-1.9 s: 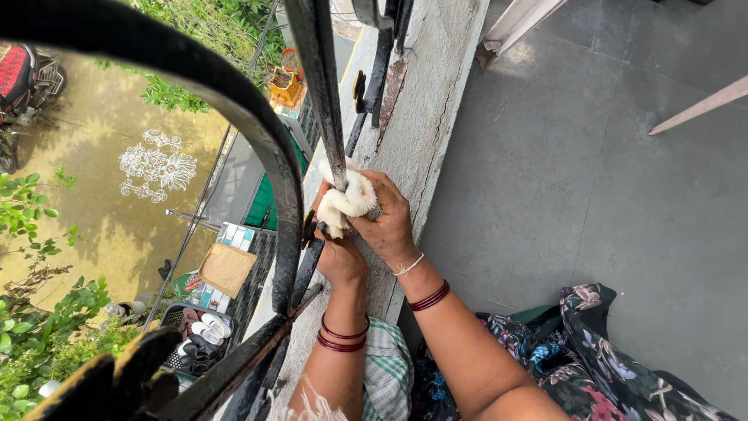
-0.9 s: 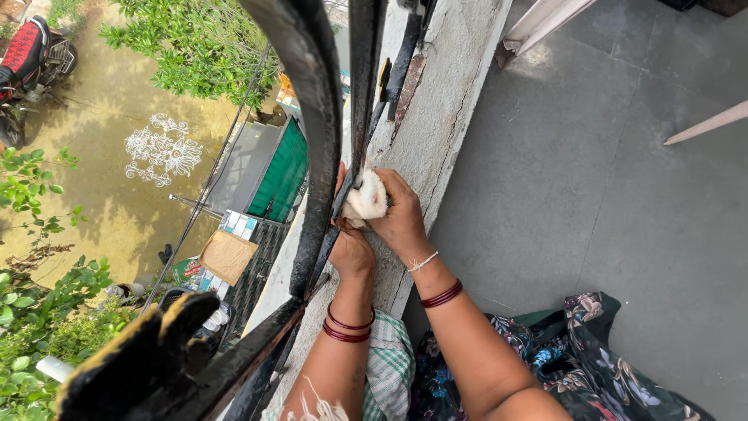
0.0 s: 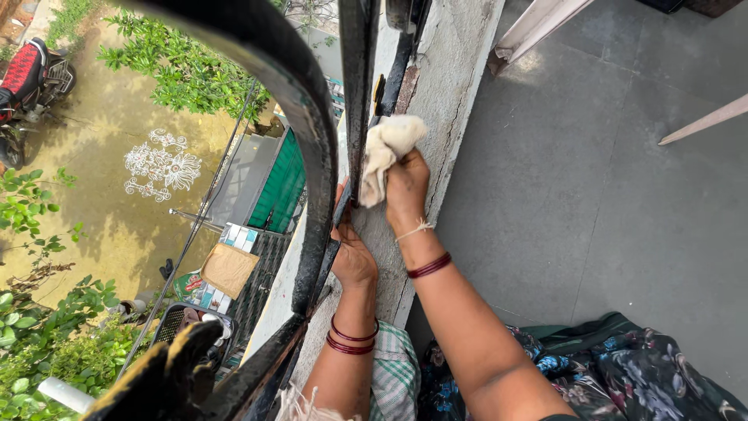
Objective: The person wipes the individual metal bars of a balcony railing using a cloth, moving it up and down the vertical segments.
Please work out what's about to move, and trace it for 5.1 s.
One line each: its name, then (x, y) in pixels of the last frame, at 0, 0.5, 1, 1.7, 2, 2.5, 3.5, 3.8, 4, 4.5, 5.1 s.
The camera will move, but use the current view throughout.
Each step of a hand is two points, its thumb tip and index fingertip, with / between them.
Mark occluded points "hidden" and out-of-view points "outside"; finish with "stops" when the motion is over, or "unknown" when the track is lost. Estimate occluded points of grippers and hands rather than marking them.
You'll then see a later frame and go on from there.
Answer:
white cleaning cloth: (387, 152) (394, 105) (384, 158) (351, 194) (345, 225) (338, 279) (337, 262) (337, 254) (360, 205) (389, 197) (356, 185)
left hand: (326, 217)/(336, 191) (343, 202)/(339, 185) (338, 189)/(346, 170) (339, 187)/(336, 158) (359, 207)/(357, 184) (380, 184)/(354, 167) (371, 209)/(359, 176) (395, 209)/(381, 180) (407, 205)/(395, 178) (353, 199)/(343, 189) (342, 187)/(333, 176)
right hand: (385, 148)/(384, 141) (391, 111)/(391, 102) (396, 163)/(395, 146) (366, 207)/(370, 179) (347, 244)/(362, 216) (326, 296)/(346, 270) (350, 256)/(338, 259) (352, 230)/(333, 233) (380, 210)/(371, 185) (401, 193)/(397, 171) (379, 206)/(372, 179)

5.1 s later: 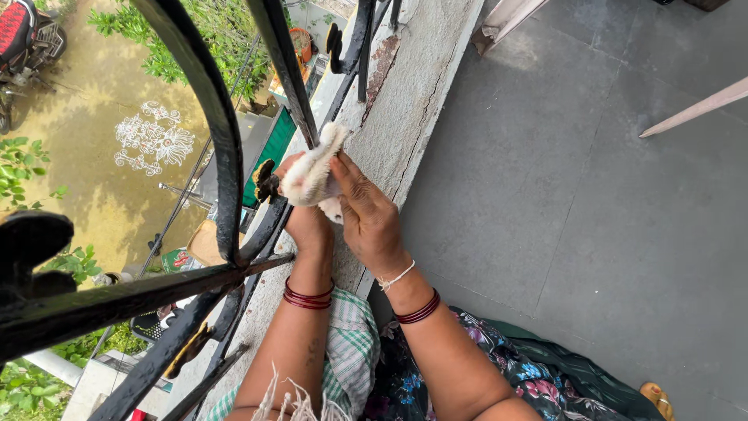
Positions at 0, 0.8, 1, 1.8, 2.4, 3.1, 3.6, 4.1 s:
white cleaning cloth: (314, 173) (320, 174) (324, 176) (314, 178) (320, 180) (322, 185) (308, 176) (308, 196)
left hand: (309, 174)/(300, 162) (315, 173)/(305, 156) (314, 171)/(307, 156) (307, 172)/(305, 157) (301, 169)/(299, 157) (304, 174)/(294, 157) (267, 189)/(278, 159) (276, 193)/(277, 164)
right hand: (341, 196)/(331, 167) (322, 201)/(328, 179) (329, 200)/(333, 182) (334, 202)/(318, 178) (337, 205)/(323, 182) (341, 201)/(333, 164) (316, 212)/(317, 175) (319, 211)/(328, 194)

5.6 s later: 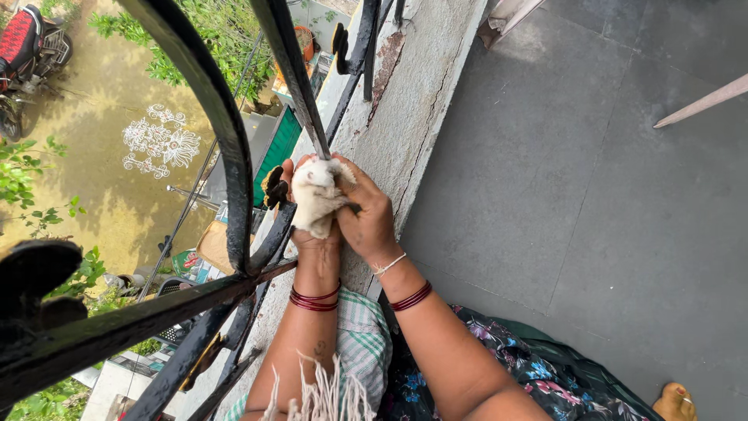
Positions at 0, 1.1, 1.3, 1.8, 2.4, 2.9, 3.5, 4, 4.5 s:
white cleaning cloth: (317, 193) (340, 176) (301, 173) (320, 190) (305, 179) (305, 196) (299, 213) (314, 194) (315, 175)
left hand: (288, 186)/(291, 166) (283, 182)/(289, 163) (281, 189)/(303, 159) (280, 184)/(287, 166) (274, 191)/(291, 163) (285, 185)/(289, 161) (283, 187)/(291, 162) (302, 177)/(306, 160) (277, 189)/(287, 166)
right hand: (343, 199)/(331, 170) (342, 192)/(378, 141) (327, 196)/(337, 146) (333, 197)/(338, 170) (323, 201)/(325, 172) (328, 211)/(319, 189) (321, 233)/(302, 218) (324, 212)/(320, 202) (333, 197)/(323, 174)

